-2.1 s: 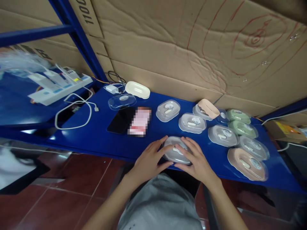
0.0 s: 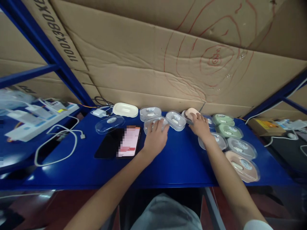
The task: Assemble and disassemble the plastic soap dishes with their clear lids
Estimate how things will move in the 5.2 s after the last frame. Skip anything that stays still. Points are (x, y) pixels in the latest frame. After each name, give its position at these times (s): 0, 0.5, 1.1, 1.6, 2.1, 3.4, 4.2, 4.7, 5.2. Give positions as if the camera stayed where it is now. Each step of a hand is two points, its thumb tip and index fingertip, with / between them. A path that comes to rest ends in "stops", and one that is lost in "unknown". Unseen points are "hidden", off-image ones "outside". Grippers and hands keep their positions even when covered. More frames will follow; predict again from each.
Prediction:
peach slotted soap dish shell: (192, 114) (193, 112) (172, 128) (168, 127) (173, 128) (164, 159) stops
cream soap dish base: (125, 110) (125, 110) (125, 110) (128, 111) (143, 135) hidden hidden hidden hidden
clear lid with sticker: (110, 124) (110, 124) (110, 124) (110, 124) (110, 124) (110, 124) (157, 143) (167, 156) (166, 158)
left hand: (164, 133)/(167, 126) (172, 141)/(175, 138) (167, 133)/(168, 127) (127, 117)/(130, 116) (145, 145)/(149, 143) (149, 166)/(151, 157) (148, 157)/(149, 145) (163, 170)/(168, 157) (162, 172)/(164, 158)
right hand: (191, 123)/(191, 114) (194, 118)/(196, 114) (175, 137)/(171, 131) (172, 139)/(169, 131) (177, 143)/(175, 134) (174, 175)/(162, 168) (175, 172)/(182, 152) (173, 172)/(173, 156) (173, 172)/(170, 155)

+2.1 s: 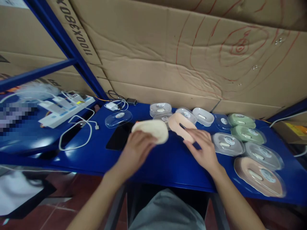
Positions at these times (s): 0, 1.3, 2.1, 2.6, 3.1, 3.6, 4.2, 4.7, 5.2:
peach slotted soap dish shell: (182, 127) (171, 158) (173, 159) (173, 158) (171, 159) (170, 159) (165, 110) (161, 108) (161, 108)
clear lid with sticker: (118, 118) (118, 118) (164, 141) (174, 155) (172, 156) (171, 156) (166, 107) (162, 106) (162, 106)
gray slotted soap dish shell: (203, 116) (203, 116) (203, 116) (203, 116) (203, 116) (203, 116) (203, 116) (202, 116) (196, 125)
left hand: (152, 142)/(156, 140) (155, 162)/(158, 154) (154, 154)/(157, 142) (169, 169)/(175, 156) (168, 170)/(171, 157) (167, 168)/(169, 157) (164, 115)/(162, 107) (168, 125)/(171, 119) (175, 138)/(179, 135)
right hand: (185, 142)/(184, 133) (180, 176)/(169, 166) (181, 172)/(191, 152) (180, 172)/(180, 155) (179, 171)/(178, 155) (179, 172)/(181, 153) (180, 171)/(183, 153) (207, 124)/(205, 119) unknown

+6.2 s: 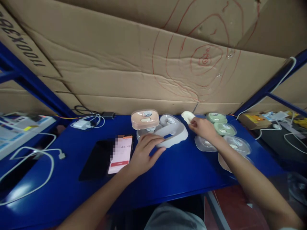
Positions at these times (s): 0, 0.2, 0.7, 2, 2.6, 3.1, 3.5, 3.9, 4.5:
gray slotted soap dish shell: (171, 134) (166, 129) (169, 141) (169, 147) (169, 147) (171, 149) (170, 151) (171, 152) (171, 156)
cream soap dish base: (189, 118) (188, 137) (170, 163) hidden hidden hidden hidden hidden hidden
clear lid with sticker: (202, 121) (202, 121) (202, 121) hidden (187, 136) (174, 148) (174, 150) (174, 151) (174, 154)
left hand: (164, 147)/(165, 142) (159, 144)/(160, 137) (168, 155)/(168, 151) (162, 158)/(163, 156) (163, 157)/(165, 136) (166, 160)/(167, 137) (165, 161)/(170, 140) (165, 164)/(170, 142) (166, 165)/(172, 144)
right hand: (190, 127)/(192, 126) (190, 147)/(191, 146) (196, 126)/(194, 123) unknown

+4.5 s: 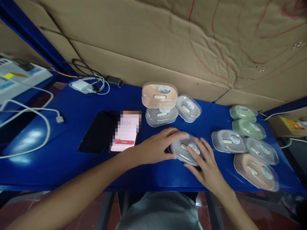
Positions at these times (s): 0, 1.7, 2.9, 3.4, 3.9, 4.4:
peach slotted soap dish shell: (159, 96) (159, 96) (154, 93) (144, 89) (138, 93) (139, 92)
clear lid with sticker: (161, 93) (161, 93) (154, 88) (141, 85) (142, 80) (142, 80)
gray slotted soap dish shell: (186, 149) (232, 111) stops
clear lid with sticker: (188, 146) (232, 108) stops
left hand: (176, 156)/(189, 135) (176, 146)/(173, 146) (146, 101)/(144, 88) (133, 91)/(129, 84) (130, 95)/(127, 97) (135, 94)/(134, 96)

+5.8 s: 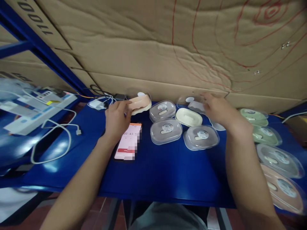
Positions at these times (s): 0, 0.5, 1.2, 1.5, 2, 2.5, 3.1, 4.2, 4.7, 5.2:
peach slotted soap dish shell: (138, 102) (136, 107) (136, 106) (132, 106) stops
gray slotted soap dish shell: (166, 132) (163, 130) (165, 133) (166, 129) (197, 112) (200, 111) stops
gray slotted soap dish shell: (163, 112) (163, 112) (163, 112) (163, 112) (169, 108) (168, 109) (163, 113) (174, 120) stops
clear lid with sticker: (163, 108) (163, 108) (163, 108) (163, 108) (168, 104) (166, 104) (162, 108) (163, 106) stops
cream soap dish base: hidden hidden hidden hidden hidden (165, 116) (164, 117) (175, 131) stops
gray slotted soap dish shell: (198, 107) (201, 118) stops
gray slotted soap dish shell: (217, 125) (217, 125) (217, 125) (217, 125) (217, 125) (217, 125) (217, 125) hidden (221, 117) hidden
left hand: (130, 110)/(131, 103) (136, 113)/(137, 106) (132, 110)/(134, 104) (145, 117)/(151, 111) (161, 115)/(165, 104) (160, 108)/(156, 110) (161, 109)/(158, 109) (153, 108)/(155, 105) (160, 114)/(164, 113) (174, 119)/(171, 109)
right hand: (206, 105)/(200, 95) (167, 136)/(155, 124) (167, 141)/(160, 140) (167, 136)/(160, 132) (196, 112)/(188, 105) (171, 119)/(164, 112) (175, 115)/(167, 114) (192, 113)/(185, 105) (215, 118)/(221, 105) unknown

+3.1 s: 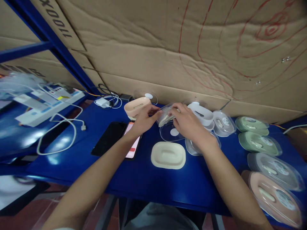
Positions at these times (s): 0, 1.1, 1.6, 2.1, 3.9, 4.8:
cream soap dish base: (168, 155) (168, 155) (168, 155) (168, 155) (168, 155) (174, 133)
gray slotted soap dish shell: (166, 115) (171, 124) stops
cream soap dish base: (166, 119) (176, 134) stops
gray slotted soap dish shell: (224, 123) hidden (222, 123) hidden (187, 109) (191, 109)
left hand: (164, 112)/(161, 112) (156, 110)/(159, 107) (163, 116)/(166, 115) (176, 122)/(173, 112) (157, 110)/(143, 91) (171, 148)/(174, 145)
right hand: (177, 118)/(169, 116) (194, 117)/(187, 109) (215, 124)/(222, 111) unknown

